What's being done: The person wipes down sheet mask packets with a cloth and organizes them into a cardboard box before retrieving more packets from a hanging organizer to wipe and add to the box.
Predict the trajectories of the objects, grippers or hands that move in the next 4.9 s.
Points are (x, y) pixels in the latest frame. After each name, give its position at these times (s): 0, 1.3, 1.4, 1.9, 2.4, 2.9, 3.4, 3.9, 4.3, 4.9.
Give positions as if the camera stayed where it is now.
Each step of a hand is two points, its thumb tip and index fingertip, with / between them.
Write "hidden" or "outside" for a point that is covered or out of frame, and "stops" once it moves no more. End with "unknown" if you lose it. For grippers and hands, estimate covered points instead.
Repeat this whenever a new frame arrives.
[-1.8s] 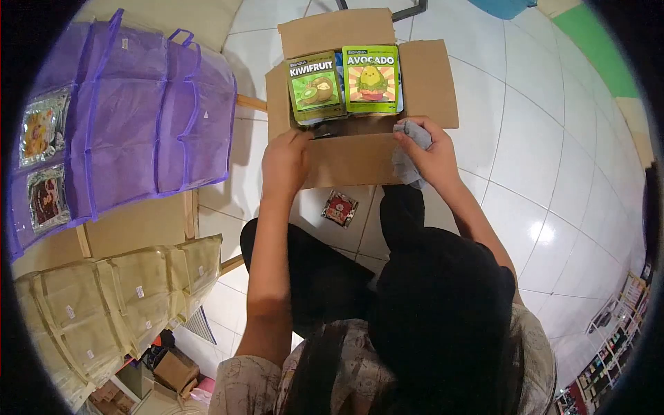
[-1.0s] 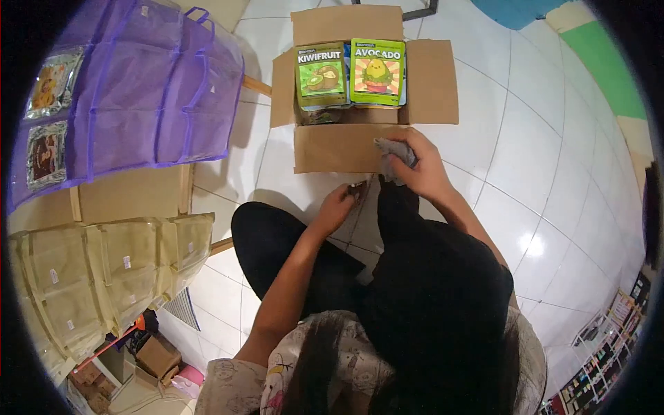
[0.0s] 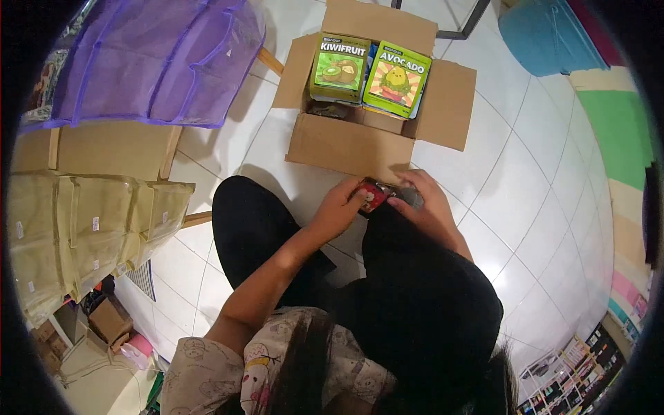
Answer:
dark red mask packet: (372, 195) (333, 102) (333, 103) (332, 104) (333, 104) (333, 112) (328, 111) (326, 112) (327, 113) (334, 112)
left hand: (364, 191)/(370, 179) (312, 100)/(318, 89) (313, 97)/(316, 88) (314, 98)/(317, 92) (318, 102)/(324, 93) (301, 109)/(297, 87) (302, 111)/(298, 89) (304, 112)/(297, 88) (308, 110)/(304, 86) (323, 110)/(323, 104)
right hand: (394, 198)/(398, 182) (357, 115)/(356, 115) (354, 116)/(354, 115) (354, 113)/(353, 108) (349, 111)/(350, 108) (357, 122)/(354, 121) (348, 121)/(347, 122) stops

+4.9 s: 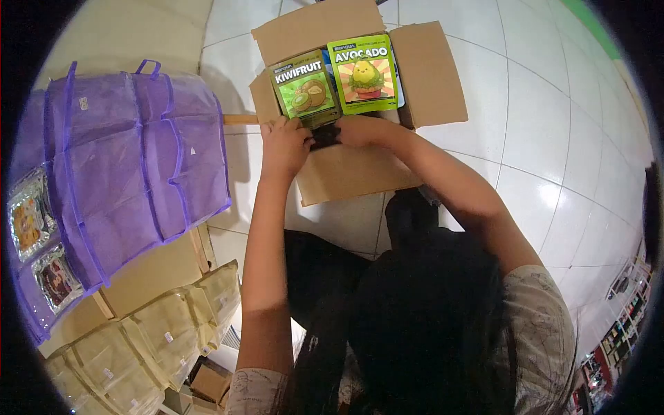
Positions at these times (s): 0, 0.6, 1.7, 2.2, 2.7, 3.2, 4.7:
grey cloth: (428, 195) (428, 195) hidden hidden hidden hidden (472, 168)
left hand: (311, 142)/(308, 137) (307, 137)/(305, 132) (295, 145)/(291, 122) unknown
right hand: (340, 142)/(341, 137) (343, 141)/(345, 139) (314, 120)/(311, 109) (315, 127)/(293, 104) (443, 175)/(442, 163) (459, 172)/(455, 163) (478, 190)/(490, 166)

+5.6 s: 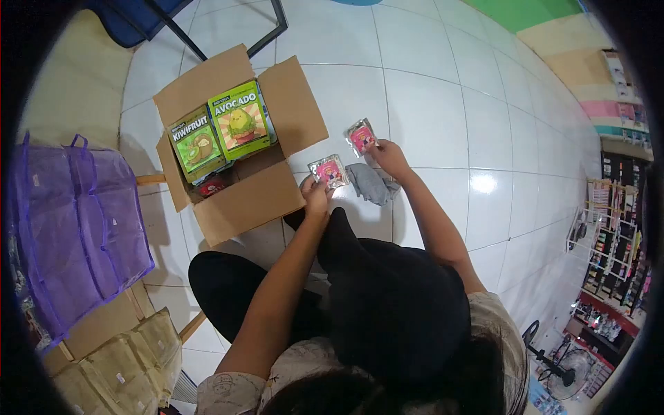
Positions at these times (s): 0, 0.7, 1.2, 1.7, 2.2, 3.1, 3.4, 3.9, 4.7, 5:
grey cloth: (371, 183) (353, 184) (355, 189) (368, 188) (368, 189) (382, 171) (380, 176) (336, 176) (308, 192) (319, 197)
pink mask packet: (328, 172) (326, 196) (327, 188) (275, 184) (213, 182) hidden hidden (203, 189) (203, 189) hidden
pink mask packet: (361, 137) (356, 139) (356, 139) (356, 139) (356, 139) (354, 139) (348, 142) (290, 195) (280, 196) (208, 186)
left hand: (322, 176)/(321, 171) (310, 181)/(325, 178) (327, 187)/(336, 190) (236, 204)/(233, 197) (207, 190)/(205, 187) (208, 183)/(200, 168) (239, 186)/(230, 184) (274, 191)/(289, 179) (272, 193)/(278, 185) (201, 183)/(201, 175)
right hand: (367, 145)/(373, 150) (336, 193)/(335, 178) (340, 200)/(341, 187) (364, 181)/(368, 172) (364, 181)/(368, 172) (361, 143)/(377, 137) (361, 151)/(364, 151) (312, 185)/(316, 168) (301, 223)/(289, 209) (307, 208)/(308, 197)

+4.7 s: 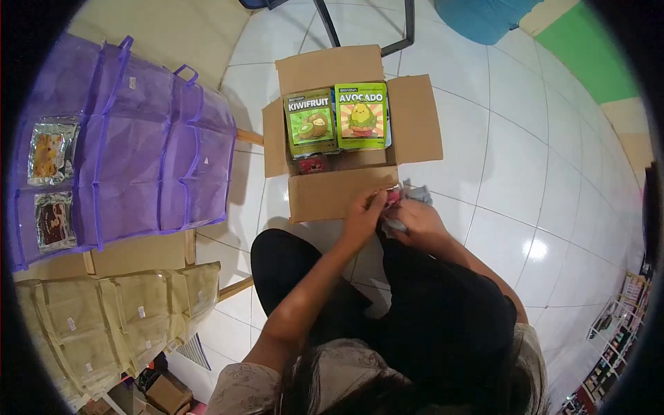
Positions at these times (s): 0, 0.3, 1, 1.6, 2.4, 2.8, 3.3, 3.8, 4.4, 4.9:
grey cloth: (409, 202) (415, 211) (419, 211) (424, 208) (426, 209) (426, 206) (432, 207) (439, 198) (435, 203) (432, 205)
pink mask packet: (390, 197) (322, 163) (312, 164) (314, 164) hidden hidden hidden hidden hidden hidden
left hand: (383, 191)/(389, 187) (316, 158)/(319, 151) (302, 164)/(304, 160) (305, 164)/(307, 155) (313, 166)/(327, 157) (317, 168)/(332, 160) (288, 148)/(289, 132) unknown
right hand: (395, 228)/(392, 211) (405, 217)/(408, 207) (408, 217)/(412, 208) (414, 214)/(418, 206) (419, 213)/(423, 204) (421, 214)/(425, 204) (433, 204)/(442, 195) stops

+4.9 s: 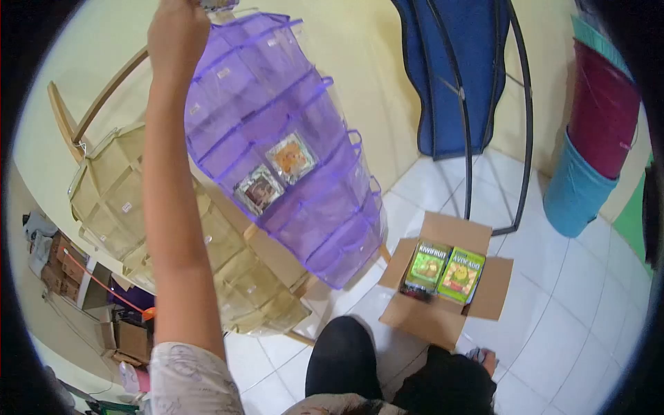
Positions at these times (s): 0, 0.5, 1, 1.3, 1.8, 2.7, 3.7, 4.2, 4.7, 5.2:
grey cloth: (476, 356) (495, 377) (497, 375) (514, 355) (460, 341) (465, 338) (483, 337) (461, 331) (465, 334) (485, 336)
silver foil mask packet: (218, 4) (479, 362) (478, 358) (488, 357) (461, 327) (461, 326) (462, 323) (465, 323) (451, 328) (437, 297)
left hand: (191, 5)/outside (481, 355)/(484, 348) (482, 349)/(484, 346) (488, 354)/(490, 352) (455, 310)/(478, 315) (452, 303)/(477, 314) (460, 319)/(464, 319) (459, 323)/(464, 319) (449, 328)/(460, 320) (434, 294)/(436, 292)
right hand: (476, 357)/(484, 353) (500, 373)/(508, 369) (507, 375)/(509, 372) (520, 349)/(524, 341) (454, 347)/(458, 332) (460, 343)/(465, 330) (483, 327)/(489, 325) (455, 335)/(467, 323) (455, 339)/(461, 331) (479, 330)/(485, 329)

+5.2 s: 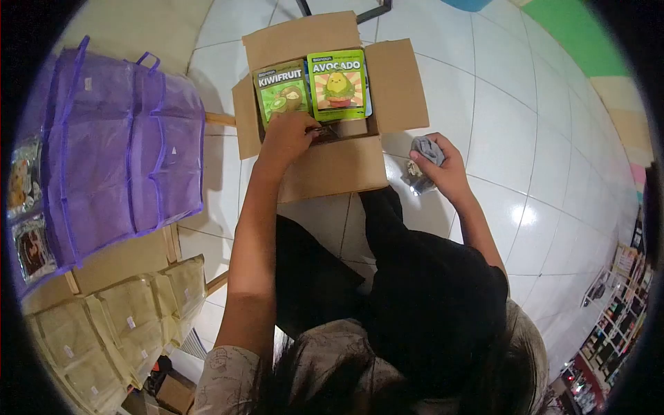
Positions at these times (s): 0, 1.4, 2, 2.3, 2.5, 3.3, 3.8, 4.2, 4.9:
grey cloth: (425, 159) (435, 156) (416, 163) (387, 178) (392, 171) (405, 164) (381, 172) (398, 158) (386, 165)
silver foil mask packet: (413, 171) (398, 157) (379, 161) (380, 162) (381, 155) (379, 168) (363, 149) (365, 161) (369, 169)
left hand: (316, 131)/(316, 127) (389, 161)/(393, 135) (365, 156)/(383, 151) (368, 152)/(388, 148) (359, 153)/(378, 150) (372, 162)/(384, 161) (339, 136)/(358, 133) (357, 150)/(363, 147) (363, 156)/(384, 143)
right hand: (412, 155)/(419, 149) (423, 172)/(431, 154) (393, 177)/(390, 161) (389, 185)/(379, 169) (389, 180)/(380, 164) (392, 180)/(394, 158) (378, 182)/(377, 157) (384, 159)/(390, 149) (387, 179)/(376, 157)

